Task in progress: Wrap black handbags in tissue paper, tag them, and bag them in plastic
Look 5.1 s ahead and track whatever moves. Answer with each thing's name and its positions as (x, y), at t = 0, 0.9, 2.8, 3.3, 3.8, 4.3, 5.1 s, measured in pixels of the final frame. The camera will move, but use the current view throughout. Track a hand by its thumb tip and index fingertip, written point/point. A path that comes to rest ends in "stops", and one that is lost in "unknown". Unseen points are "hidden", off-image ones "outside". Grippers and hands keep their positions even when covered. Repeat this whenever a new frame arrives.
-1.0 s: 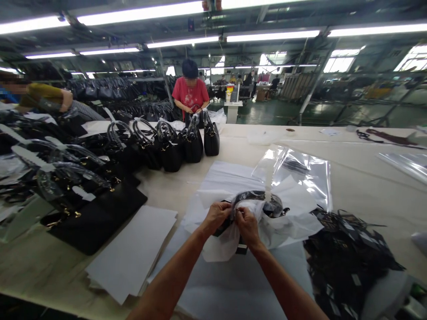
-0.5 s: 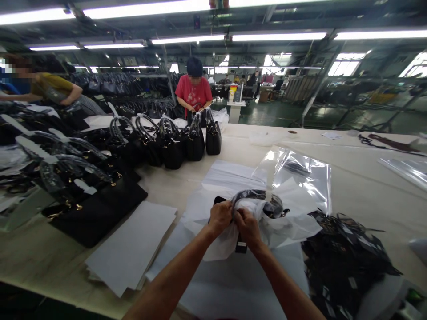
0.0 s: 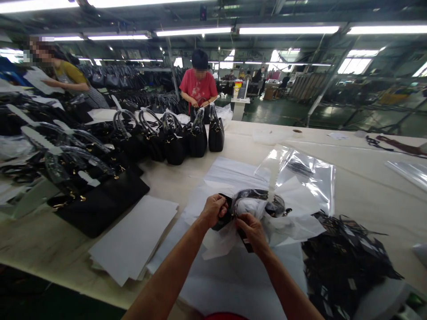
black hang tag: (246, 240) (244, 247) (243, 214) (234, 226) (223, 238) (243, 272) (228, 243)
left hand: (227, 196)/(225, 203) (230, 242)/(227, 244) (238, 252)/(242, 241) (234, 236)/(238, 232) (215, 255)/(217, 253) (230, 301)/(237, 298) (218, 211)/(214, 192)
right hand: (235, 219)/(237, 221) (240, 241)/(240, 232) (239, 222)/(237, 222) (236, 235)/(232, 240) (242, 228)/(241, 227) (241, 241)/(237, 242) (237, 236)/(233, 242)

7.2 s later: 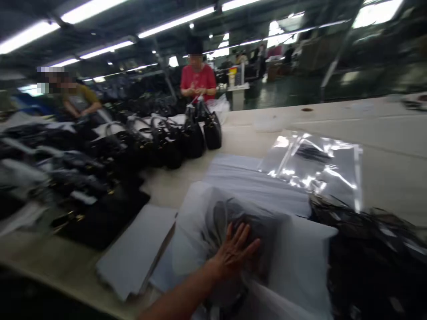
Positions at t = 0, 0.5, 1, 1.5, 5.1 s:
black handbag: (237, 238) (238, 224) (238, 224) (238, 224) hidden
white tissue paper sheet: (234, 244) (227, 222) (227, 222) (227, 222) hidden
white card sheet: (137, 249) (137, 249) (136, 246) (121, 242) hidden
clear plastic bag: (314, 166) (314, 166) (314, 166) (314, 166) (261, 175)
left hand: (240, 262)/(256, 243) (159, 270)/(152, 252) (148, 286)/(136, 265) (130, 273)/(123, 256) (242, 184)/(246, 175)

